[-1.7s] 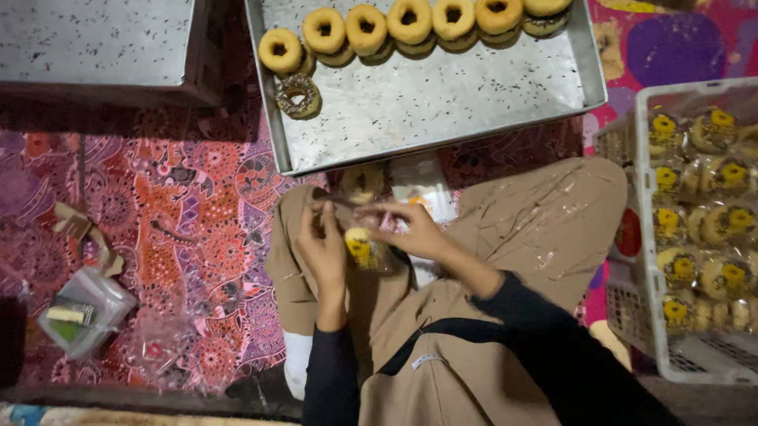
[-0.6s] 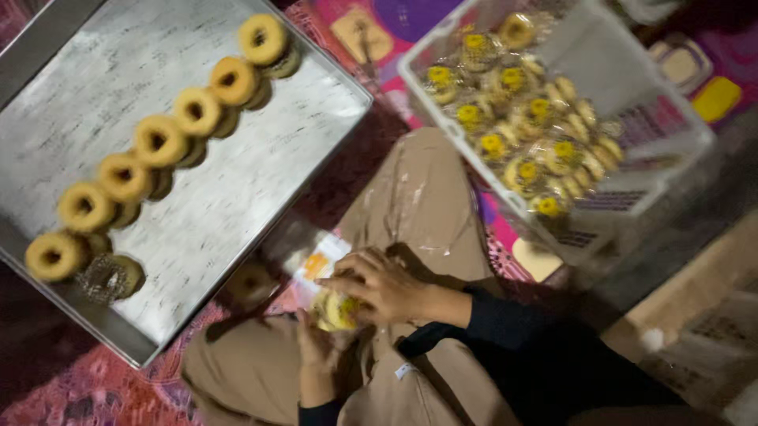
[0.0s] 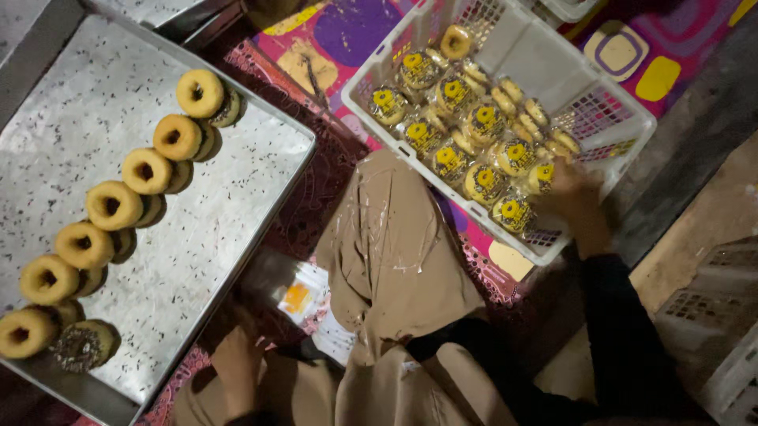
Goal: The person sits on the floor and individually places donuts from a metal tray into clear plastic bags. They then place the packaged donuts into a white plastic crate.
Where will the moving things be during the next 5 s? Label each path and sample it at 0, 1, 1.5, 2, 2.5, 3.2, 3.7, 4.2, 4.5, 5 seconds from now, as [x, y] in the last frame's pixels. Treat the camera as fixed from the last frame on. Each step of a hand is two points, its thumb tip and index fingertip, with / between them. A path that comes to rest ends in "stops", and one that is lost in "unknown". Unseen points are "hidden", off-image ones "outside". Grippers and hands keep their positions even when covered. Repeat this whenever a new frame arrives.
bagged sprinkle donut: [546, 178] [478, 114] stops
bagged sprinkle donut: hidden [383, 268] [454, 28] [451, 27] [447, 24] [460, 21] [476, 9] [466, 5] [460, 12] [466, 21]
left hand: [272, 335]/[246, 329] [366, 272]/[373, 258] [250, 330]/[263, 310] [255, 353]/[266, 336] [262, 350]/[274, 334] [258, 349]/[269, 333] [260, 346]/[272, 332] [264, 344]/[275, 331] [263, 343]/[275, 330] [261, 339]/[272, 325]
right hand: [534, 195]/[561, 159] [388, 288]/[354, 242] [443, 54]/outside [445, 34]/outside [435, 24]/[449, 19] [446, 32]/[453, 27] [457, 5]/outside [447, 14]/outside [450, 16]/[456, 15] [448, 23]/[459, 20]

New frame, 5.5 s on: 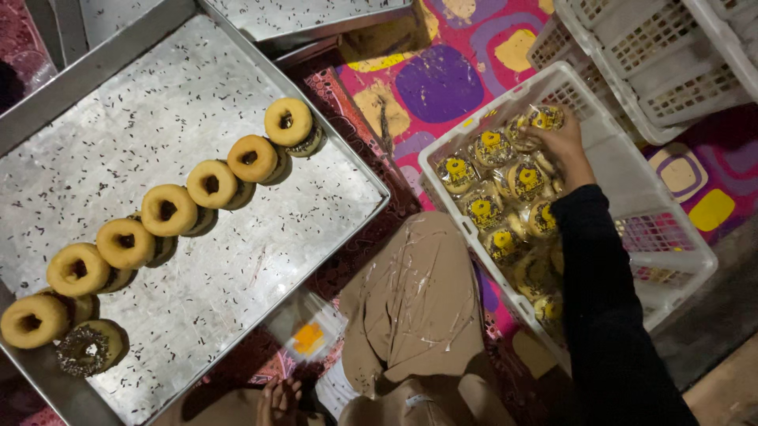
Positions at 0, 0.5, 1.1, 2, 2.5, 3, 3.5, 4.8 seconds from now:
bagged sprinkle donut: [544, 120] [535, 125] [531, 126] [511, 154] stops
chocolate sprinkle donut: [89, 348] [89, 348] [89, 348] [89, 348] [89, 348] [89, 348] outside outside
clear plastic bag with yellow logo: hidden hidden hidden hidden [285, 371] outside outside outside
left hand: [264, 379]/[277, 364] [266, 377]/[276, 364] [267, 377]/[279, 361] [271, 357]/[263, 365] [266, 345]/[272, 354] outside outside outside
right hand: [522, 128]/[548, 96] [524, 129]/[549, 115] [511, 139]/[541, 102] [373, 353]/[364, 342] [287, 350]/[286, 346] outside outside outside

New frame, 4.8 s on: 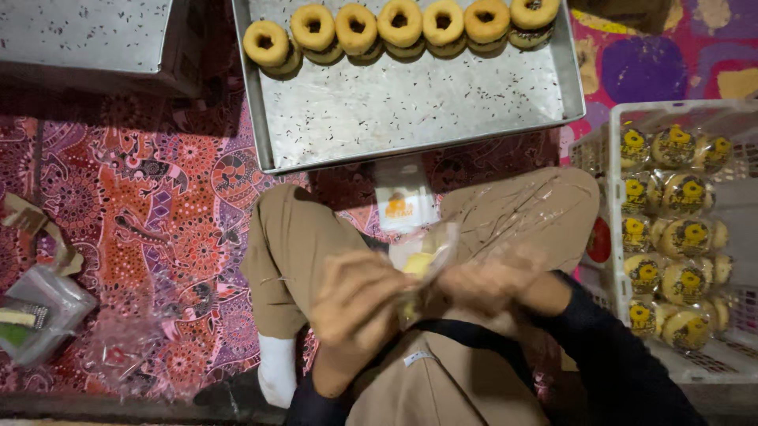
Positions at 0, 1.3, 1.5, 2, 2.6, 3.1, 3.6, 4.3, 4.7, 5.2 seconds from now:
chocolate sprinkle donut: [418, 266] [371, 253] [334, 230] [348, 215] [363, 200] stops
golden donut with sprinkled face: [356, 26] [356, 26] [356, 26] [356, 26] [356, 26] [392, 142] [392, 229] [471, 302] [377, 271] [352, 202]
clear plastic bag with yellow logo: [423, 258] [369, 245] [337, 231] [350, 215] [363, 200] stops
clear plastic bag with yellow logo: hidden hidden hidden [403, 214] [306, 200] [307, 203] [387, 228] [470, 297] [377, 261] [352, 202]
left hand: [397, 285]/[397, 276] [340, 211]/[339, 214] [320, 233]/[317, 237] [365, 196]/[354, 194] [275, 195]/[285, 183] [267, 207]/[285, 188] [381, 238]/[353, 197] [466, 339]/[461, 319] [351, 223]/[351, 225] [335, 208]/[329, 213]
right hand: [465, 234]/[463, 225] [390, 236]/[380, 214] [366, 226]/[366, 233] [410, 203]/[402, 196] [362, 137]/[363, 135] [391, 156]/[405, 112] [424, 255]/[421, 230] [471, 319]/[466, 317] [400, 257]/[392, 230] [397, 204]/[408, 199]

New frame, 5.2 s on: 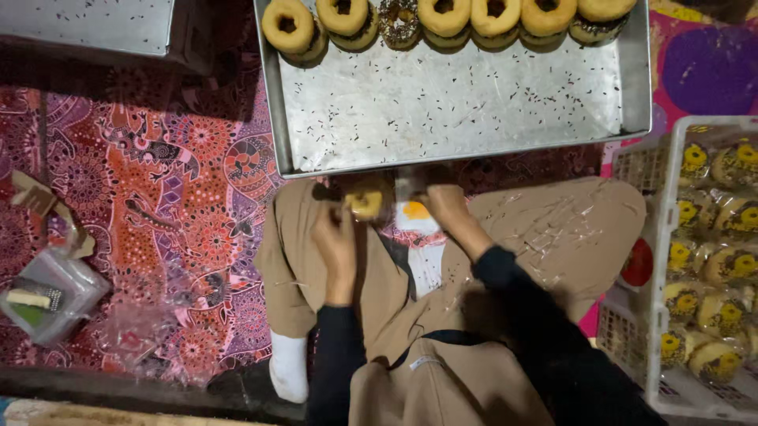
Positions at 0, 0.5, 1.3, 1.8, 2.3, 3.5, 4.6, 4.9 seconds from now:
golden donut with sprinkled face: [444, 11] [444, 11] [433, 10] [391, 235] [466, 396] [359, 250] [371, 198] [371, 198]
clear plastic bag with yellow logo: [416, 211] [426, 208] [294, 230] [388, 233] [462, 384] [362, 253] [371, 199] [371, 199]
clear plastic bag with yellow logo: hidden hidden hidden hidden hidden hidden [439, 219] [452, 229]
left hand: [346, 211]/[340, 215] [433, 197]/[426, 198] [251, 227]/[274, 205] [338, 227]/[349, 183] [423, 305]/[425, 286] [340, 255]/[334, 262] [459, 221]/[441, 190] [469, 232]/[468, 213]
right hand: [411, 200]/[423, 194] [445, 232]/[436, 221] [422, 35]/outside [418, 261]/[427, 213] [464, 343]/[450, 319] [383, 234]/[383, 246] [463, 249]/[455, 232] [461, 249]/[450, 233]

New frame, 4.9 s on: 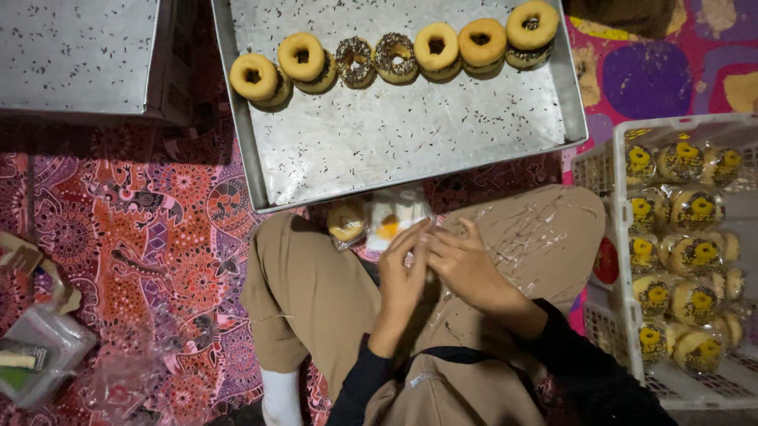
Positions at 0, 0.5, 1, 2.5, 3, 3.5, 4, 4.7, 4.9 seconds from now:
golden donut with sprinkled face: [347, 219] [347, 219] [347, 219] [347, 219] [347, 219] [347, 219] [351, 222] [435, 290] [495, 282]
golden donut with sprinkled face: [436, 45] [436, 45] [398, 144] [459, 348] [374, 344] [330, 286] [410, 261] [436, 296] [497, 294]
clear plastic bag with yellow logo: [347, 221] [347, 221] [347, 221] [347, 221] [347, 221] [347, 221] [353, 225] [435, 289] [494, 282]
clear plastic bag with yellow logo: [419, 241] [271, 211] [294, 194] [454, 344] [373, 332] [334, 287] [410, 260] [435, 296] [495, 293]
left hand: [433, 242]/[431, 224] [242, 201]/[256, 194] [256, 200]/[270, 177] [451, 391]/[447, 388] [331, 287]/[339, 287] [312, 292]/[312, 297] [360, 238]/[346, 220] [415, 270]/[438, 269] [447, 281]/[466, 271]
right hand: [431, 260]/[419, 246] [398, 116]/[407, 71] [406, 153]/[416, 118] [481, 389]/[471, 372] [442, 278]/[430, 253] [354, 289]/[358, 273] [405, 279]/[403, 241] [439, 327]/[453, 263] [498, 318]/[536, 252]

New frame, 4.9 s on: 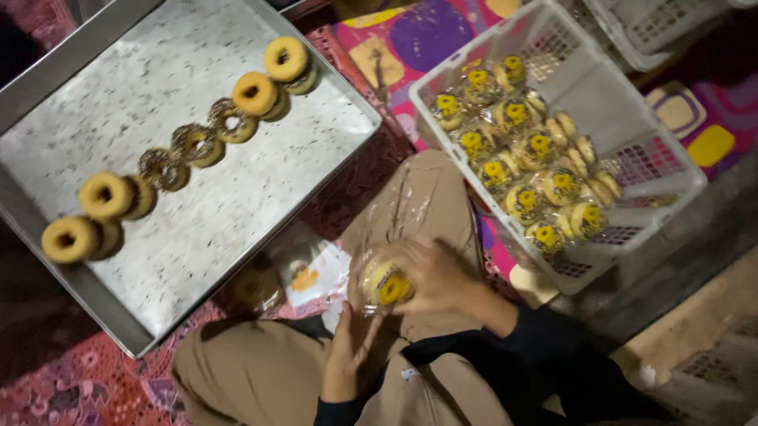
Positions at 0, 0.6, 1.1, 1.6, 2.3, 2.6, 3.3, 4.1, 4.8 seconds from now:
chocolate sprinkle donut: hidden hidden hidden hidden hidden [306, 297] [550, 120] hidden hidden
golden donut with sprinkled face: [253, 288] [253, 288] [253, 288] [253, 288] [253, 289] [307, 306] [563, 115] [474, 152] hidden
golden donut with sprinkled face: [390, 285] [541, 99] [516, 103] stops
clear plastic bag with yellow logo: hidden hidden hidden hidden hidden [306, 297] [550, 120] hidden hidden
clear plastic bag with yellow logo: [253, 288] [253, 288] [253, 288] [253, 288] [253, 289] [307, 306] [563, 115] [474, 152] hidden
clear plastic bag with yellow logo: [390, 285] [541, 99] [516, 103] stops
clear plastic bag with yellow logo: hidden hidden hidden hidden hidden hidden hidden [265, 275] [295, 275]
left hand: [347, 300]/[367, 278] [221, 344]/[247, 321] [231, 336]/[246, 320] [290, 305]/[274, 306] [271, 287]/[263, 286] [297, 309]/[308, 275] [327, 284]/[338, 252] [389, 291]/[387, 286] [185, 396]/outside
right hand: [392, 308]/[383, 237] [516, 117]/[553, 86] [503, 121]/[521, 80] unknown

